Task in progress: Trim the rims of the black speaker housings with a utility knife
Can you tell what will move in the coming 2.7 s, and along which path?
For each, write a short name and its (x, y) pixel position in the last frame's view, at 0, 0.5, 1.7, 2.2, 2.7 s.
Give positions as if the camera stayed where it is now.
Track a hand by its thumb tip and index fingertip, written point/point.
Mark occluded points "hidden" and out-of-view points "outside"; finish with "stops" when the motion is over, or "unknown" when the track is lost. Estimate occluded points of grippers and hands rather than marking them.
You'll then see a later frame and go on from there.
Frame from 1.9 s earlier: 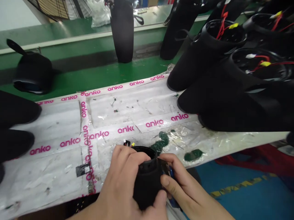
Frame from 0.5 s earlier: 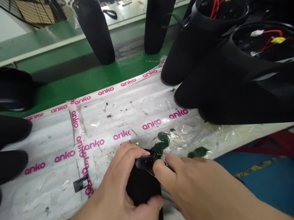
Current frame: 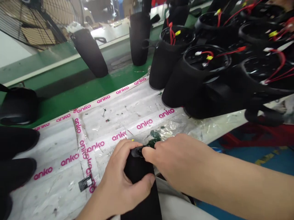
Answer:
black speaker housing: (140, 182) (142, 181) (140, 171) (143, 173) (125, 179)
blue utility knife: (148, 156) hidden hidden (160, 170) (141, 166)
left hand: (144, 174)/(146, 151) (145, 177)/(145, 150) (144, 182)/(146, 150) (145, 185)/(146, 157) (121, 181)/(123, 153)

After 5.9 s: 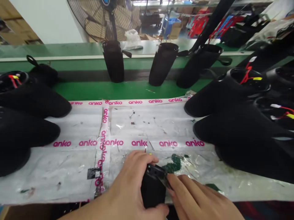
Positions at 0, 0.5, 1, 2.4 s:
black speaker housing: (153, 189) (153, 190) (153, 190) (145, 199)
blue utility knife: hidden hidden (172, 182) (160, 185)
left hand: (150, 203)/(156, 163) (156, 203)/(159, 167) (152, 199)/(160, 169) (148, 190)/(153, 165)

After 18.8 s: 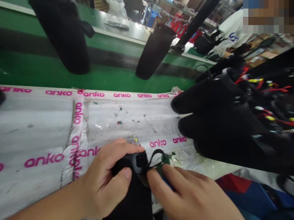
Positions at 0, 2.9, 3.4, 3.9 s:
black speaker housing: (134, 189) (137, 192) (130, 197) (123, 202)
left hand: (121, 168)/(134, 150) outside/(150, 161) unknown

